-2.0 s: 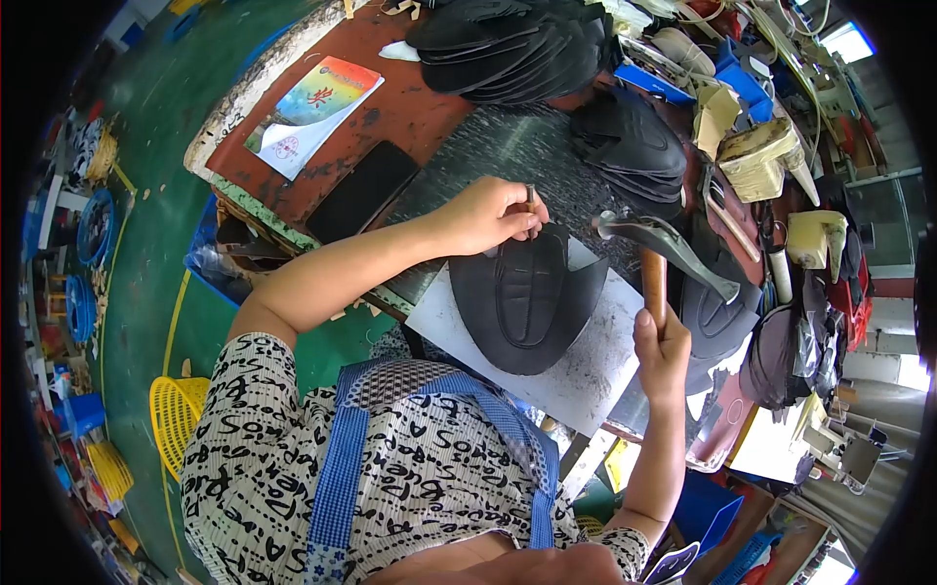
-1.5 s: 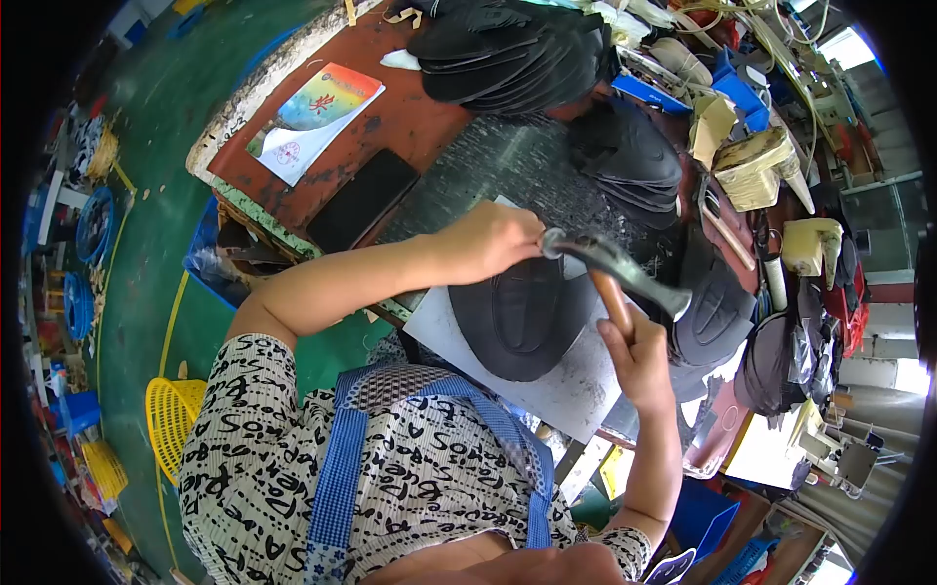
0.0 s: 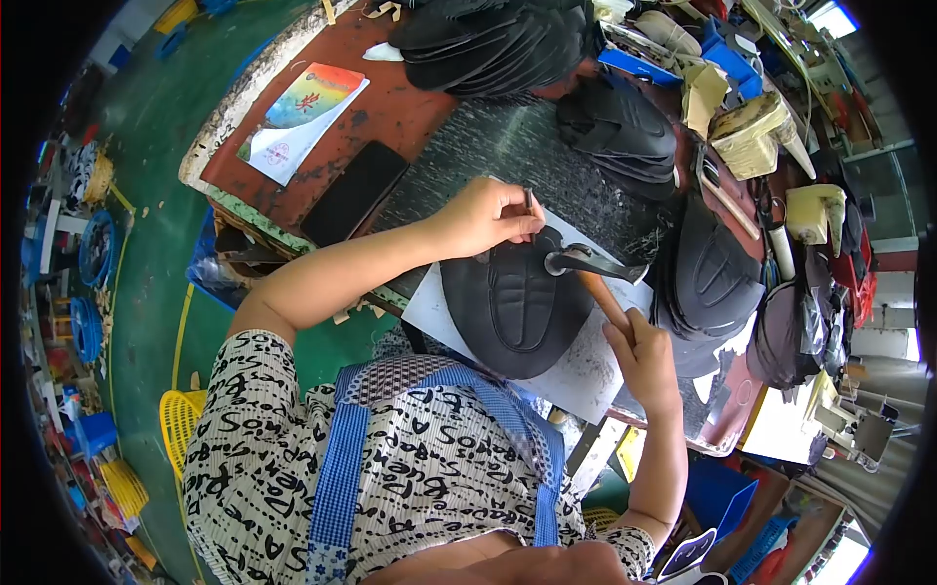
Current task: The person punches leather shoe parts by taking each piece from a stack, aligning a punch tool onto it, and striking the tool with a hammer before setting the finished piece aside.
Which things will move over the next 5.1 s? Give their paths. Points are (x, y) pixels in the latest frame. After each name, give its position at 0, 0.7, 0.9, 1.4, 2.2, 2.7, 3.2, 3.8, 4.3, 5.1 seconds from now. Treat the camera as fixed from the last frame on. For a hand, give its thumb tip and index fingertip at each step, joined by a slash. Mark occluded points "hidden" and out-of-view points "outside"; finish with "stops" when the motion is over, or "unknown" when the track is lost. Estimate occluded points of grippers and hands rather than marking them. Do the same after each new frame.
wooden-handled hammer: (597, 285) (634, 271) (650, 264) (598, 273) (758, 265) (593, 291) (599, 309) (602, 286) (767, 310) (761, 310)
small metal punch: (530, 208) (519, 200) (526, 202) (536, 198) (573, 221) (488, 217) (550, 227) (529, 201) (543, 224) (536, 215)
black leather shoe upper: (518, 307) (518, 307) (518, 307) (518, 307) (711, 272) (724, 275) stops
black leather shoe upper: (627, 120) (627, 120) (627, 120) (627, 120) (635, 190) (510, 285) (508, 289) (518, 300) stops
left hand: (542, 226)/(538, 227) (528, 215)/(535, 222) (527, 222)/(533, 227) (537, 213)/(530, 219) (541, 212)/(553, 203) (476, 241)/(445, 225) (522, 236)/(512, 217) (541, 219)/(538, 222) (540, 239)/(536, 230) (528, 231)/(533, 225)
right hand: (607, 328)/(626, 338) (627, 311)/(636, 329) (640, 305)/(648, 327) (610, 325)/(624, 323) (773, 309)/(781, 303) (610, 335)/(629, 339) (603, 354)/(616, 365) (608, 331)/(626, 344) (722, 347)/(683, 340) (702, 341)/(671, 322)

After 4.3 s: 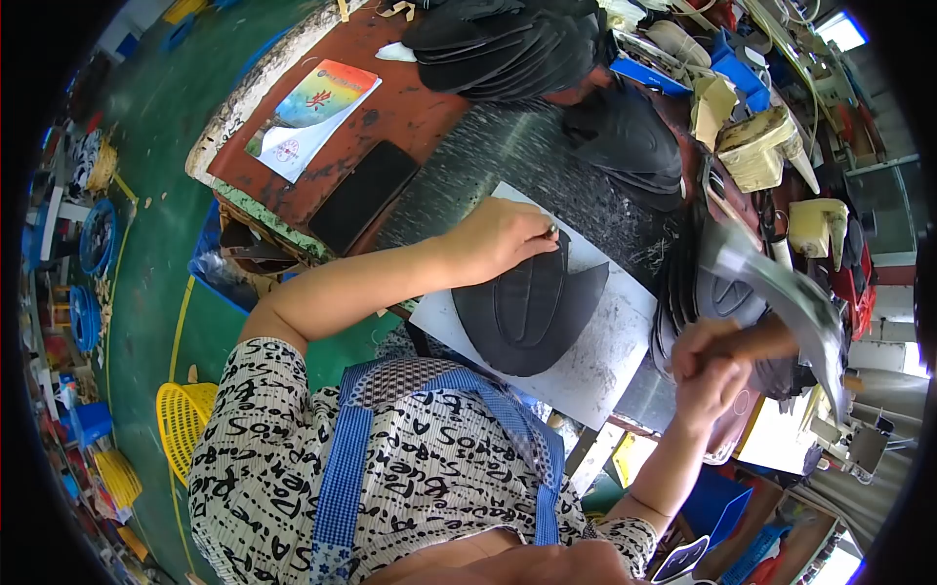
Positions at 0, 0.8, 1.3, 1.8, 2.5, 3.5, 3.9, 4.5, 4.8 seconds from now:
wooden-handled hammer: (769, 325) (763, 325) (545, 296) (770, 274) (606, 289) (665, 263) (604, 274) (711, 256) (754, 268)
small metal punch: (553, 233) (547, 223) (583, 201) (628, 174) (543, 205) (535, 203) (546, 210) (512, 281) (492, 321)
black leather shoe upper: (527, 307) (527, 307) (523, 315) (726, 289) (724, 234) (724, 234) (724, 234) hidden hidden
black leather shoe upper: (634, 135) (634, 135) (649, 133) (661, 162) (529, 302) (529, 302) (529, 302) (650, 251) (715, 255)
black leather shoe upper: hidden hidden hidden hidden (634, 129) (634, 129) (634, 129) (659, 130) (551, 304)
left hand: (550, 247)/(546, 238) (539, 238)/(543, 233) (640, 179)/(644, 164) (598, 173)/(605, 164) (554, 218)/(554, 220) (540, 219)/(545, 222) (551, 217)/(542, 222) (630, 136)/(628, 129) (470, 308)/(473, 297)
right hand: (725, 359)/(686, 352) (706, 353)/(676, 333) (600, 306)/(598, 293) (772, 321)/(783, 317) (611, 329)/(628, 339) (659, 307)/(654, 322) (609, 318)/(629, 319) (725, 298)/(732, 285) (754, 301)/(767, 294)

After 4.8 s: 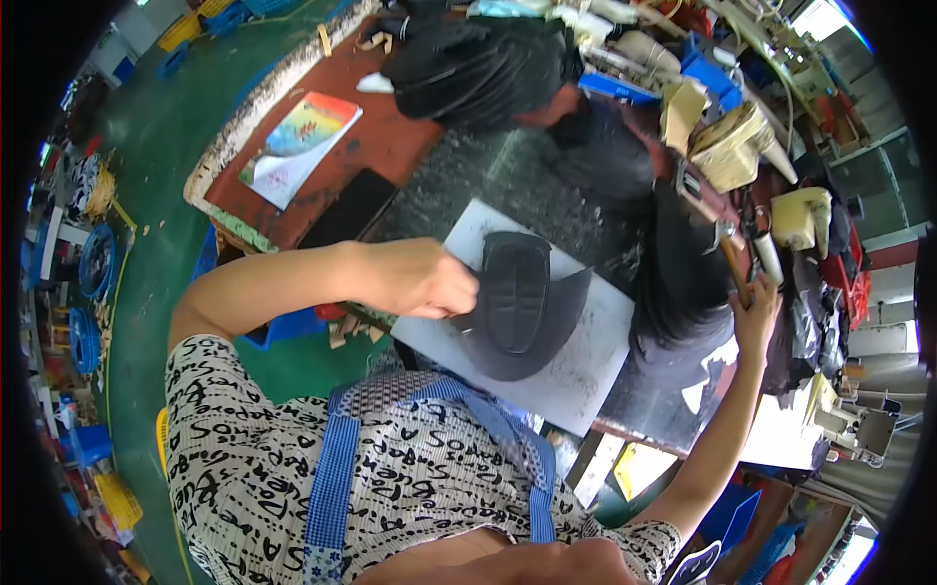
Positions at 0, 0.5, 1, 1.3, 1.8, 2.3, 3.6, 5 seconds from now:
wooden-handled hammer: (733, 263) (588, 297) (738, 302) (623, 271) (723, 299) (544, 271) (582, 279) (584, 252)
small metal punch: (466, 328) (520, 221) (534, 238) (509, 217) (523, 234) (554, 128) (508, 207) (518, 228)
left hand: (445, 317)/(446, 305) (533, 237)/(532, 239) (535, 253)/(526, 249) (515, 228)/(521, 233) (518, 250)/(520, 242) (561, 149)/(543, 145) (522, 217)/(523, 223) (521, 234)/(515, 229)
right hand: (736, 296)/(749, 287) (598, 337)/(613, 345) (680, 332)/(659, 337) (614, 308)/(621, 326) (667, 335)/(658, 346) (582, 299)/(587, 283) (592, 318)/(610, 327) (590, 286)/(609, 301)

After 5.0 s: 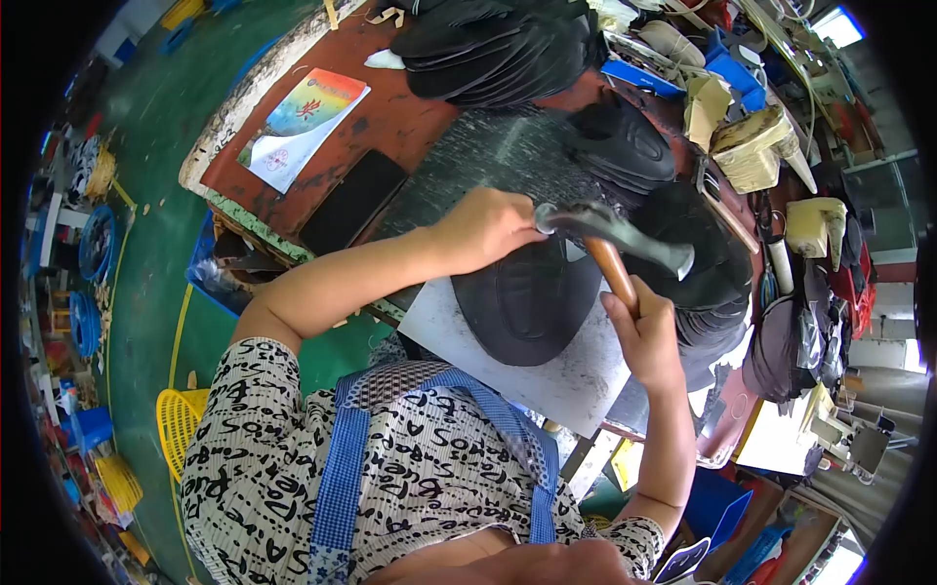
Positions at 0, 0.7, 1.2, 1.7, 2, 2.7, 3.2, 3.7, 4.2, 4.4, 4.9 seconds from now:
wooden-handled hammer: (606, 256) (662, 283) (722, 322) (611, 349) (637, 332) (674, 333) (623, 332) (600, 327) (739, 349) (628, 329) (612, 306)
small metal punch: (536, 224) (504, 280) (479, 322) (569, 260) (568, 266) (560, 255) (572, 272) (535, 302) (494, 336) (533, 225) (540, 229)
black leather shoe upper: (524, 300) (650, 283) (691, 254) (691, 254) (691, 254) (691, 254) (691, 254) (691, 254) hidden hidden hidden
black leather shoe upper: (627, 140) (639, 141) (545, 345) (537, 351) (537, 351) (537, 351) (537, 351) (582, 326) (697, 253) stops
black leather shoe upper: hidden hidden (634, 156) (634, 156) (634, 156) (634, 156) (634, 156) (643, 158) (553, 324) (538, 324) (538, 324)
left hand: (539, 231)/(532, 224) (609, 163)/(605, 157) (476, 326)/(480, 314) (577, 272)/(574, 275) (573, 282)/(570, 281) (564, 267)/(566, 272) (571, 285)/(566, 273) (612, 184)/(608, 175) (478, 342)/(473, 323) (539, 242)/(535, 242) (553, 241)/(551, 243)
right hand: (611, 293)/(627, 308) (708, 313)/(711, 306) (703, 354)/(710, 361) (614, 390)/(623, 391) (635, 373)/(645, 382) (656, 370)/(653, 383) (617, 379)/(628, 387) (650, 351)/(652, 336) (705, 370)/(706, 376) (624, 368)/(638, 374) (619, 346)/(635, 356)

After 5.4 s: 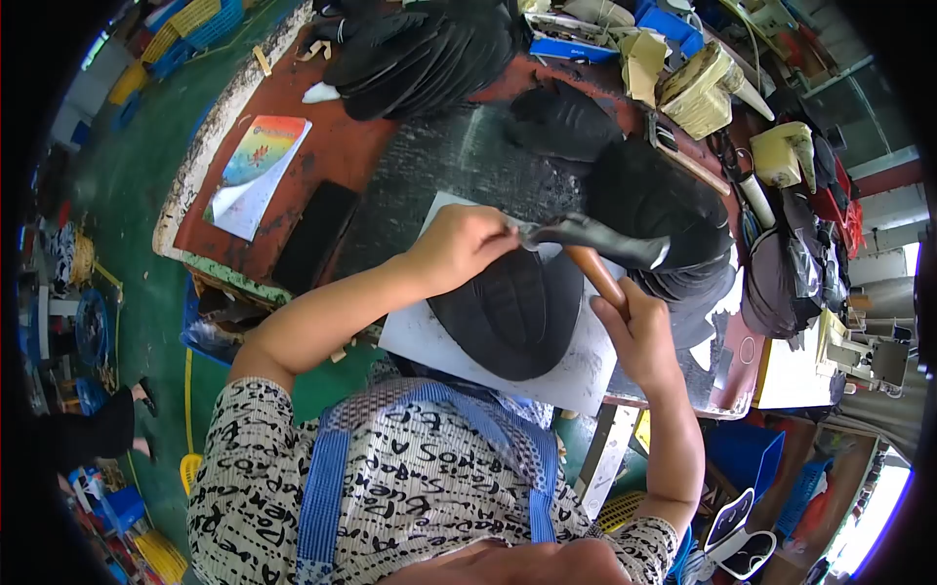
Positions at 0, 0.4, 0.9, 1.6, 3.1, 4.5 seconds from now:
wooden-handled hammer: (589, 260) (628, 252) (537, 272) (701, 217) (629, 274) (674, 202)
small metal punch: (515, 233) (487, 216) (558, 124) (489, 324) (513, 222) hidden
black leather shoe upper: (512, 312) (512, 312) (512, 312) (671, 220) (650, 205) hidden
black leather shoe upper: (562, 120) (562, 120) (562, 120) (566, 286) (517, 317) (655, 220)
black leather shoe upper: hidden hidden hidden (567, 127) (567, 127) (581, 174)
left hand: (510, 239)/(507, 237) (498, 232)/(500, 234) (564, 158)/(542, 146) (465, 308)/(473, 300) (525, 228)/(527, 236) (519, 35)/(518, 28)
right hand: (593, 302)/(615, 310) (615, 289)/(631, 304) (576, 287)/(582, 276) (726, 246)/(733, 241) (620, 314)/(641, 327) (701, 235)/(707, 227)

